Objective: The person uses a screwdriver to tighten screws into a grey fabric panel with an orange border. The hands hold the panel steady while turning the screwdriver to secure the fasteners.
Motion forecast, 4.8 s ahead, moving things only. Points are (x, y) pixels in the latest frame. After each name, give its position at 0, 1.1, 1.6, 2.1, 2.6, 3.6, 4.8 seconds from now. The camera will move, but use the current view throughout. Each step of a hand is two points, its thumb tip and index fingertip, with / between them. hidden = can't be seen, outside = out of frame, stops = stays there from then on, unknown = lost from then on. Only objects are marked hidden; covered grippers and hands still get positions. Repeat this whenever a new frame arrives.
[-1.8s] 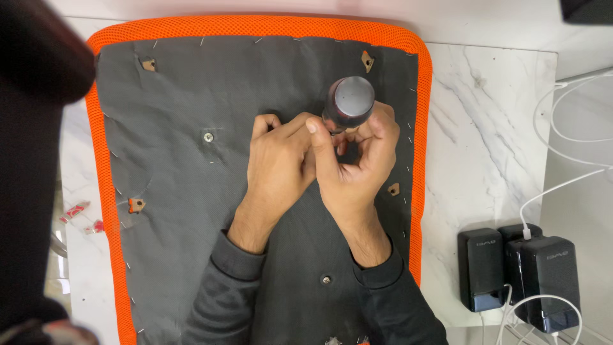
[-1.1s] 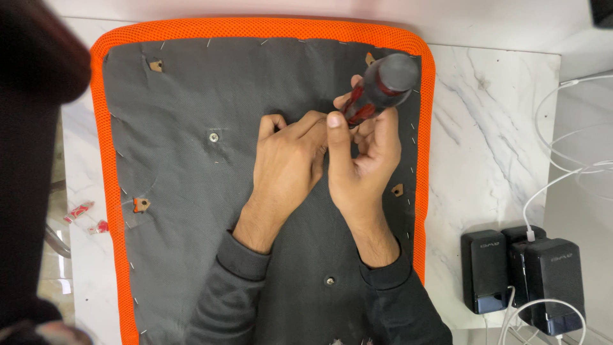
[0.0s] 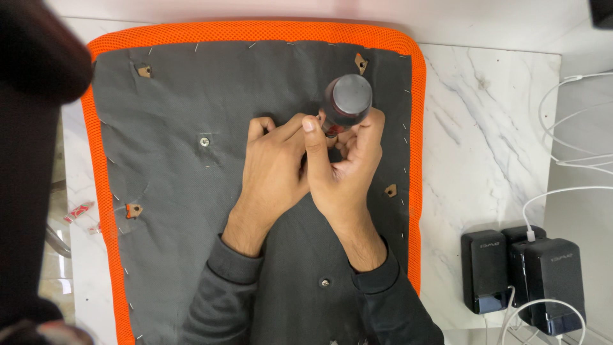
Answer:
red and black screwdriver: (345, 104) (363, 115) (365, 138) (384, 137) (377, 141) (328, 126) (394, 111)
left hand: (324, 147)/(329, 137) (322, 145)/(327, 140) (295, 137)/(318, 120) (295, 132)/(313, 121) (311, 141)/(323, 131) (311, 145)/(311, 141) (293, 122)/(313, 112)
right hand: (307, 122)/(335, 120) (324, 135)/(358, 109) (319, 141)/(358, 116) (334, 137)/(371, 115) (331, 138)/(366, 109) (299, 134)/(319, 114) (343, 131)/(372, 105)

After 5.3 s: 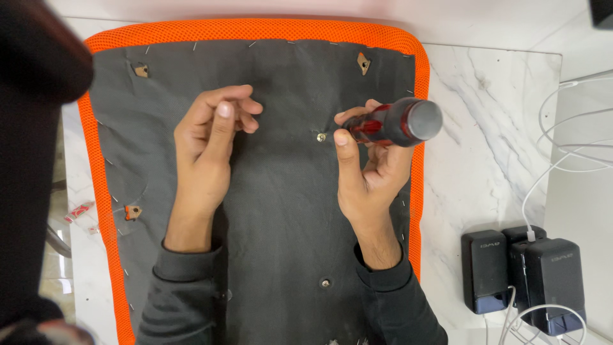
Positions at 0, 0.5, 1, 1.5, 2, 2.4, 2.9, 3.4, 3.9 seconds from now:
red and black screwdriver: (389, 124) (389, 123) (372, 131) (381, 154) (345, 140) (336, 124) (367, 126) (344, 133) (357, 129)
left hand: (227, 103)/(249, 93) (280, 122)/(280, 110) (329, 140)/(330, 134) (329, 141)/(333, 131) (319, 140)/(325, 134) (320, 139)/(320, 137) (327, 139)/(329, 131) (318, 139)/(324, 134) (325, 138)/(326, 131)
right hand: (339, 133)/(370, 112) (338, 136)/(370, 113) (325, 135)/(357, 121) (337, 145)/(452, 143) (312, 134)/(346, 114) (317, 131)/(342, 106) (335, 131)/(386, 113) (313, 134)/(345, 127) (326, 134)/(366, 120)

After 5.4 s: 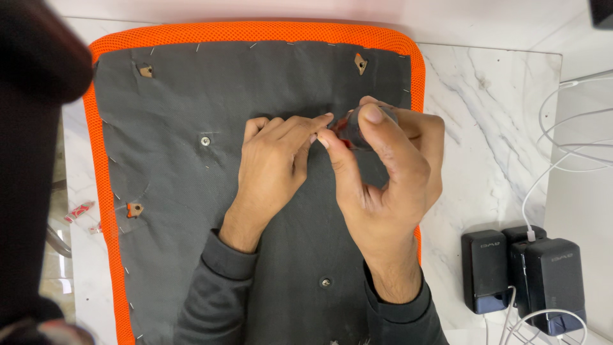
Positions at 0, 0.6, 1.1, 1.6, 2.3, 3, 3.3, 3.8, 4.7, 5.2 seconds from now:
red and black screwdriver: (354, 128) (385, 138) (305, 145) (209, 178) (180, 193) (200, 154) (204, 144) (186, 164) (175, 145) (184, 140)
left hand: (312, 137)/(328, 117) (302, 141)/(318, 122) (196, 148)/(207, 125) (193, 146)/(197, 125) (208, 159)/(208, 138) (205, 149)/(201, 140) (195, 147)/(195, 140) (203, 149)/(198, 138) (201, 140)/(191, 143) (207, 148)/(199, 141)
right hand: (325, 127)/(370, 107) (348, 137)/(433, 128) (268, 155)/(313, 110) (198, 178)/(210, 139) (179, 189)/(183, 151) (167, 184)/(171, 164) (185, 166)/(186, 152) (165, 190)/(168, 174) (157, 178)/(173, 146) (168, 172)/(171, 146)

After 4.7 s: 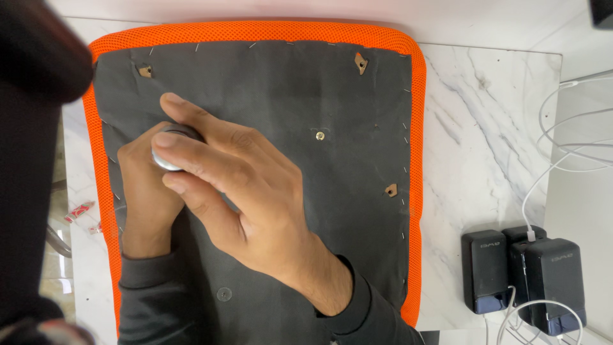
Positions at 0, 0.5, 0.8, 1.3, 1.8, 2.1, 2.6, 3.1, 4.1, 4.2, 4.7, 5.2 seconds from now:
red and black screwdriver: (175, 146) (185, 140) (192, 159) (205, 178) (211, 155) (206, 161) (188, 154) (216, 180) (206, 166) (200, 170) (195, 167) (198, 188)
left hand: (203, 140)/(193, 143) (209, 148)/(200, 141) (205, 146)/(201, 144) (212, 155)/(206, 146) (201, 145)/(199, 136) (207, 147)/(199, 139) (201, 152)/(200, 143) (205, 144)/(201, 137) (209, 144)/(199, 139) (211, 147)/(201, 138) (206, 145)/(201, 138) (209, 154)/(203, 140)
right hand: (158, 179)/(174, 147) (169, 173)/(171, 147) (187, 175)/(206, 112) (201, 172)/(195, 146) (204, 164)/(223, 136) (200, 171)/(215, 142) (204, 165)/(201, 135) (202, 174)/(201, 152) (210, 157)/(207, 144) (210, 157)/(204, 145) (206, 160)/(200, 142) (212, 160)/(202, 149)

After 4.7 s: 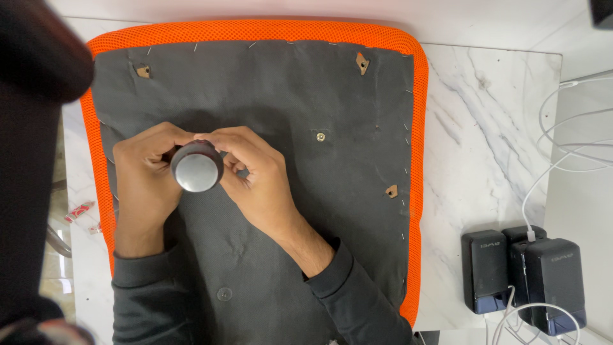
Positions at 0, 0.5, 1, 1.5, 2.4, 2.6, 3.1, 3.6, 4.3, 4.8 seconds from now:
red and black screwdriver: (197, 166) (200, 187) (214, 161) (246, 174) (268, 180) (290, 175) (287, 163) stops
right hand: (209, 159)/(203, 141) (214, 159)/(205, 148) (207, 160)/(204, 138) (204, 178)/(223, 145) (220, 169)/(227, 143) (245, 155)/(250, 126) (238, 152)/(244, 124) (241, 151)/(244, 120) (236, 153)/(242, 120) (236, 152)/(245, 123)

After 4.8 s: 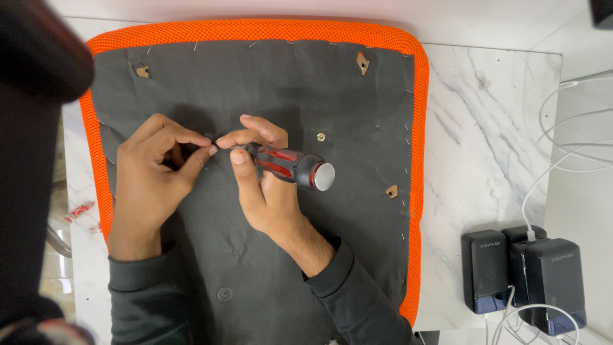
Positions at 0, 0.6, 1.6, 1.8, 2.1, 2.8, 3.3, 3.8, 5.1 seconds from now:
red and black screwdriver: (286, 164) (286, 165) (284, 164) (283, 163) (286, 165) (282, 164) (285, 163) (268, 198) (256, 198)
right hand: (236, 152)/(245, 123) (236, 153)/(243, 122) (235, 152)/(242, 121) (235, 151)/(243, 124) (236, 153)/(244, 121) (233, 155)/(239, 122) (237, 155)/(243, 124) (219, 187)/(229, 134) (199, 187)/(224, 142)

